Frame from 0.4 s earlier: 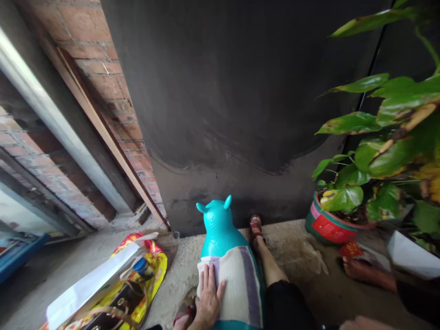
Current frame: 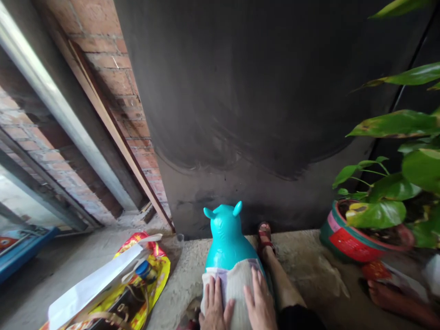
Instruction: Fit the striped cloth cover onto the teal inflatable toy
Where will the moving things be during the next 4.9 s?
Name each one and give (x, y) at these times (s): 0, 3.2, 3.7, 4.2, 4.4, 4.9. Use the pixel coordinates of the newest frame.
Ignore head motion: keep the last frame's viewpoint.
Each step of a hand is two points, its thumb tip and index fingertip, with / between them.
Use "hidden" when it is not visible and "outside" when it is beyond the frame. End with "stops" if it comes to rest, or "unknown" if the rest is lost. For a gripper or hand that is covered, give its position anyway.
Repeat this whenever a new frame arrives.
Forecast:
white and purple striped cloth: (235, 293) (240, 328) outside (235, 321) (227, 260) (230, 279)
left hand: (227, 299)/(218, 280) outside outside (200, 307)/(196, 305) (195, 268)/(192, 271) unknown
right hand: (249, 285)/(254, 268) (266, 325)/outside (269, 323)/(264, 326) (260, 283)/(259, 288) (258, 251)/(253, 254) unknown

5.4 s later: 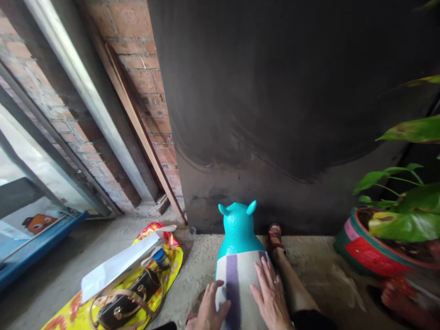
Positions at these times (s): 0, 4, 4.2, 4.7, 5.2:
white and purple striped cloth: (243, 289) (235, 274) (241, 298) (235, 265) (240, 288)
right hand: (253, 286)/(255, 265) (236, 276)/(233, 258) (250, 249)/(251, 238) (255, 233)/(258, 226) (260, 231)/(263, 228)

